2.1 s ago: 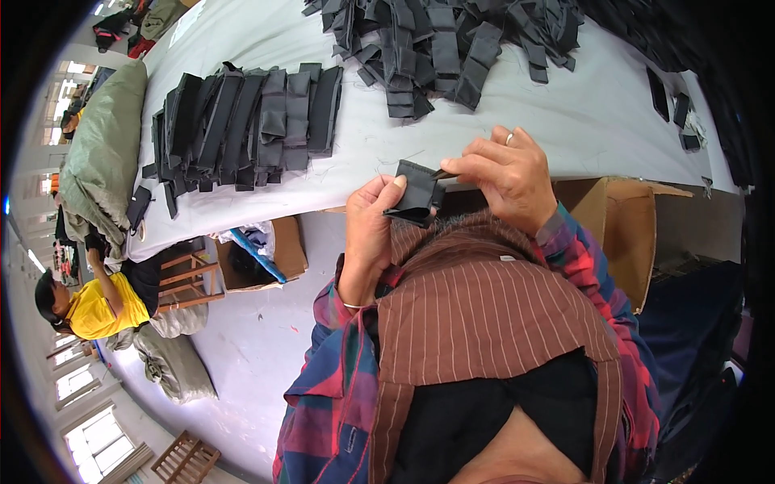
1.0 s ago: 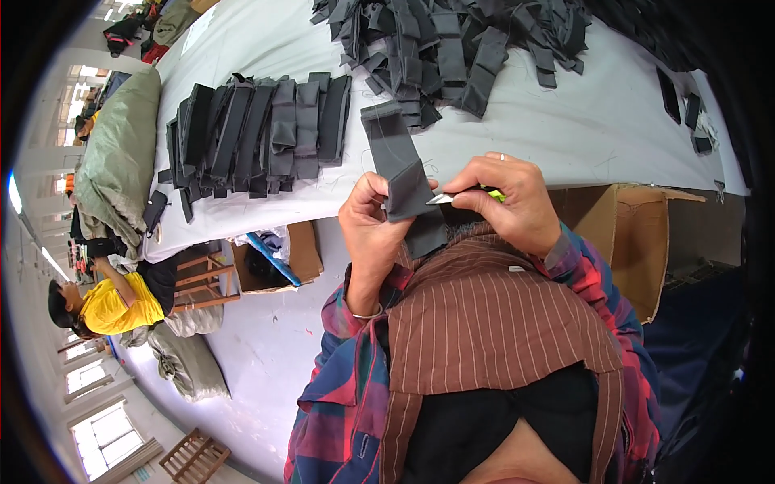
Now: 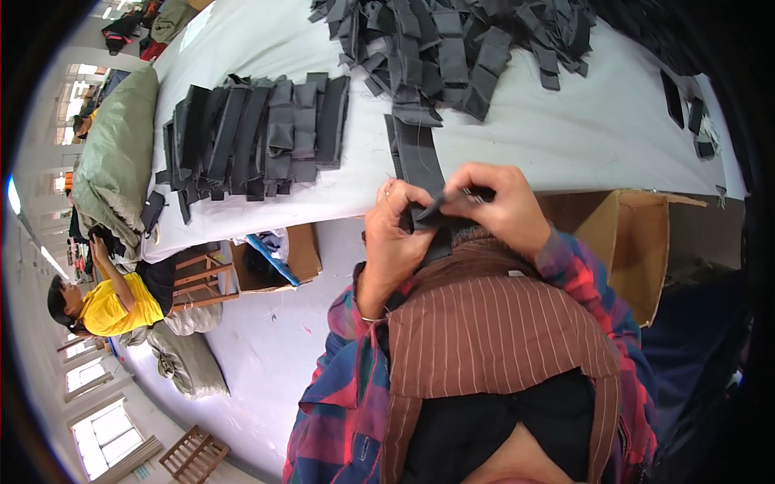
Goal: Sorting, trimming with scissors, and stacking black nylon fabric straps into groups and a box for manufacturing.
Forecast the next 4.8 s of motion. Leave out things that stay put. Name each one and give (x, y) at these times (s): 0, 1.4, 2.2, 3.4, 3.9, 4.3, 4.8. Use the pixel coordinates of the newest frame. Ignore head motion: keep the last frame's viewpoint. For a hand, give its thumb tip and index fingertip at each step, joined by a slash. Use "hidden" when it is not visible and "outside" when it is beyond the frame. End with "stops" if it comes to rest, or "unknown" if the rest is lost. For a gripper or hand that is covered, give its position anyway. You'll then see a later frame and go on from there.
thread snips with neon yellow cord: (475, 195) (475, 177) (456, 182) (508, 165) (520, 212) (537, 184) (496, 175)
black nylon strap: (424, 194) (419, 172) (427, 184) (436, 173) (420, 166) (423, 174) (463, 170)
left hand: (434, 213)/(426, 202) (428, 210)/(380, 158) (437, 214)/(400, 165) (433, 211)/(419, 165) (418, 202)/(404, 160) (410, 202)/(406, 168) (452, 210)/(452, 186)
right hand: (451, 214)/(445, 196) (469, 185)/(473, 173) (450, 191)/(457, 179) (485, 162)/(483, 155) (499, 231)/(504, 231) (508, 180)/(514, 189) (468, 168)/(478, 131)

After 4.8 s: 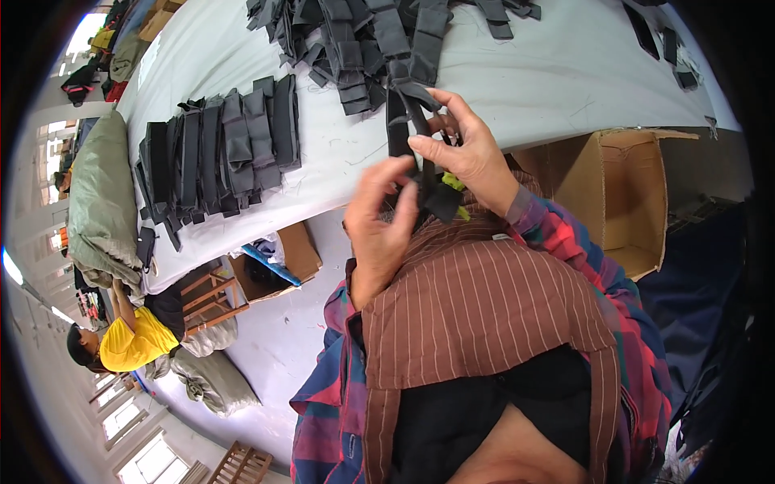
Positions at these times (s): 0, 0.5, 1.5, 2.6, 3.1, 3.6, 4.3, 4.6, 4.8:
thread snips with neon yellow cord: (448, 140) (445, 150) (457, 152) hidden hidden hidden (465, 149) (448, 161) (436, 164)
black nylon strap: (412, 143) (402, 139) (420, 133) (409, 131) (407, 130) (406, 131) (371, 154) (380, 154) (385, 153)
left hand: (411, 187)/(403, 162) (408, 159)/(390, 130) (433, 140)/(424, 125) (420, 144)/(419, 129) (421, 144)/(418, 128) (419, 146)/(416, 130) (381, 170)/(367, 139) (401, 171)/(385, 145) (411, 171)/(396, 149)
right hand: (413, 140)/(420, 99) (419, 156)/(409, 112) (463, 155)/(464, 147) (441, 157)/(444, 150) (437, 152)/(441, 148) (439, 150)/(441, 146) (458, 156)/(453, 139) (446, 170)/(422, 155) (437, 175)/(416, 159)

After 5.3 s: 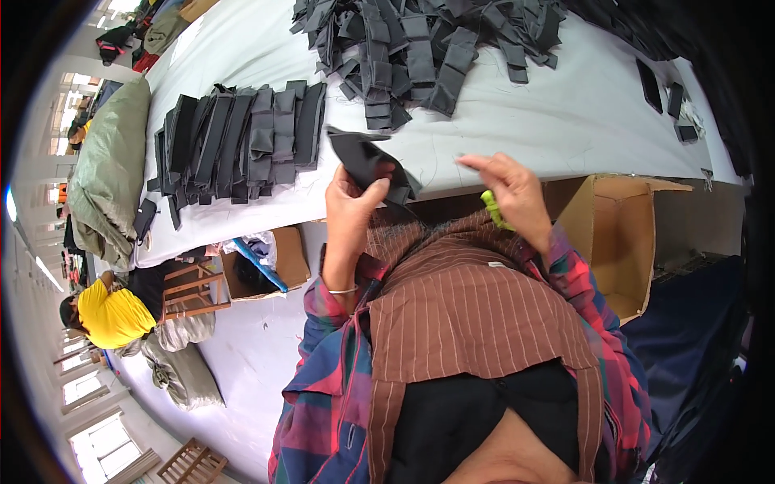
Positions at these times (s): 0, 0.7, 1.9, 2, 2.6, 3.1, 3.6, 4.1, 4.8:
thread snips with neon yellow cord: (487, 181) (507, 96) (521, 102) stops
black nylon strap: (372, 163) (351, 172) (434, 160) (425, 161) (364, 149) (321, 265) (357, 157) (359, 153) (351, 146)
bundle of black nylon straps: hidden hidden hidden hidden hidden hidden hidden (250, 120) (282, 151)
left hand: (385, 179)/(377, 159) (351, 192)/(345, 157) (269, 438)/(268, 460) outside unknown
right hand: (487, 178)/(467, 165) (517, 93)/(509, 73) (444, 169)/(433, 137) (436, 170)/(423, 139) (387, 187)/(373, 173) (356, 243)/(340, 240) (364, 161)/(357, 148) (365, 159)/(361, 143) (355, 152)/(351, 133)

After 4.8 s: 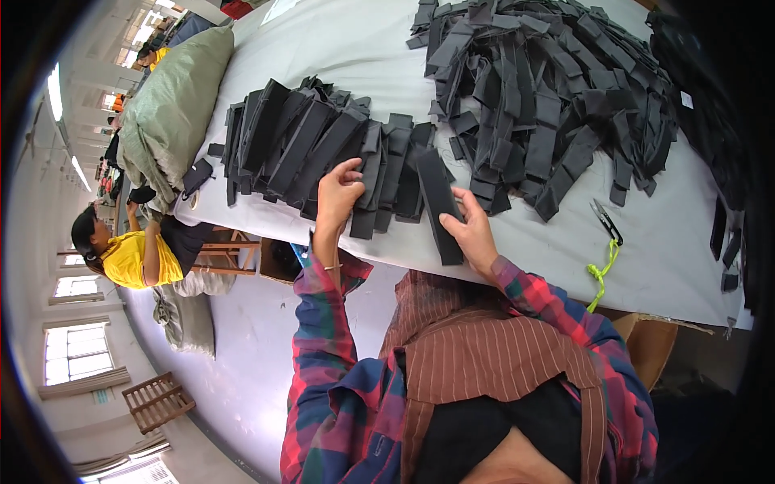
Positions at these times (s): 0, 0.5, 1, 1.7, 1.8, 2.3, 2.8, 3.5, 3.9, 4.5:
black nylon strap: (440, 206) (459, 211) hidden hidden hidden hidden hidden hidden hidden hidden
bundle of black nylon straps: (367, 179) (450, 211) (480, 195) (472, 194) (471, 196) (470, 196) (498, 220) (472, 206) (464, 208) (437, 183)
small bunch of black nylon straps: (392, 169) (392, 169) (398, 162) (417, 160) (417, 162) (373, 188) hidden hidden hidden hidden
small bunch of black nylon straps: hidden hidden hidden hidden hidden hidden hidden (312, 136) (304, 127) (413, 143)
left hand: (358, 189)/(359, 162) (425, 227)/(434, 206) (404, 169)/(370, 137) (423, 174)/(409, 171) (419, 174)/(407, 174) (360, 186)/(367, 177) (440, 210)/(428, 178) (325, 161)/(314, 148) (312, 152)/(295, 123) (423, 192)/(400, 157)
right hand: (443, 215)/(444, 191) (440, 219)/(437, 203) (462, 210)/(460, 199) (458, 204)/(453, 191) (458, 205)/(453, 191) (460, 206)/(453, 190) (494, 214)/(492, 197) (471, 204)/(471, 185) (458, 206)/(458, 187) (430, 188)/(421, 175)

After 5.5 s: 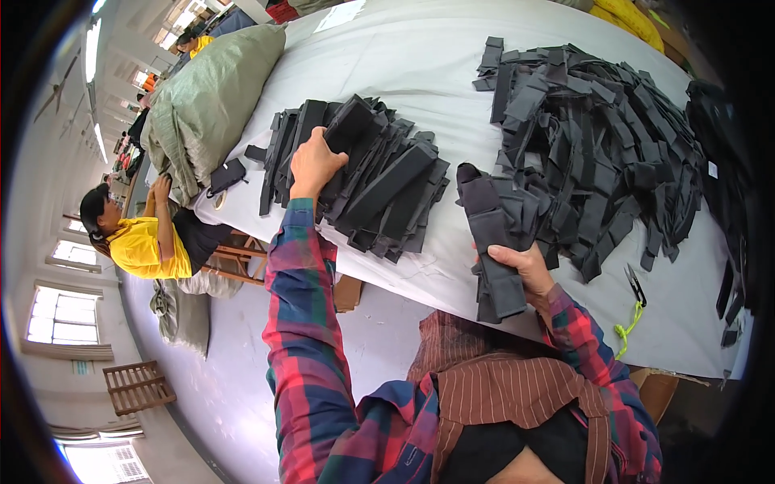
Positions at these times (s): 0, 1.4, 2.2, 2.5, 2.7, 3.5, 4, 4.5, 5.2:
bundle of black nylon straps: (496, 242) (486, 247) (461, 266) (434, 278) (401, 286) (366, 294) (359, 294) (362, 282) (375, 244)
small bunch of black nylon straps: (339, 136) (474, 228) hidden hidden hidden hidden hidden hidden hidden
black nylon strap: (389, 188) (389, 188) (389, 188) (389, 188) (389, 188) (390, 187) (390, 182) (435, 199) (421, 191)
left hand: (340, 152)/(322, 133) (473, 248)/(459, 209) (483, 283)/(466, 249) (457, 298)/(443, 269) (409, 293)/(405, 268) (354, 298)/(377, 272) (348, 301)/(366, 271) (345, 287)/(362, 252) (364, 257)/(374, 235)
right hand: (493, 250)/(483, 238) (487, 246)/(478, 232) (491, 262)/(456, 248) (441, 297)/(438, 245) (416, 299)/(411, 252) (396, 181)/(430, 156) (406, 164)/(433, 137) (428, 165)/(439, 150) (423, 212)/(424, 177)

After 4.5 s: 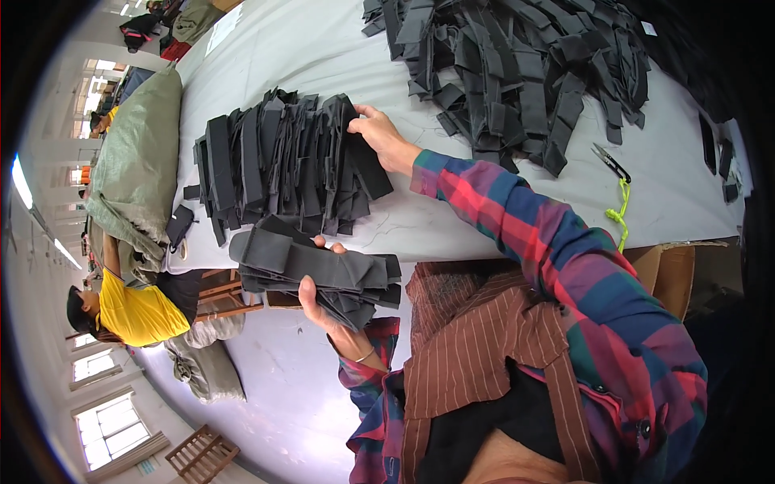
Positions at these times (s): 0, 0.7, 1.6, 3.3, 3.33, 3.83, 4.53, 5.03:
bundle of black nylon straps: (318, 270) (313, 229) (611, 100) (720, 233) (720, 243) (647, 276) hidden hidden
black nylon strap: (363, 157) (343, 153) hidden hidden hidden hidden hidden hidden
left hand: (303, 282)/(308, 241) (305, 246)/(311, 220) (610, 173)/(552, 120) (642, 212)/(643, 166) (626, 211)/(629, 175) (575, 228)/(592, 209) (498, 198)/(511, 175) (226, 191)/(205, 184)
right hand: (342, 129)/(350, 110) (342, 176)/(328, 142) (634, 142)/(623, 88) (725, 229)/(730, 208) (725, 241)/(732, 224) (641, 292)/(658, 272) (684, 240)/(684, 233) (576, 153)/(559, 138)

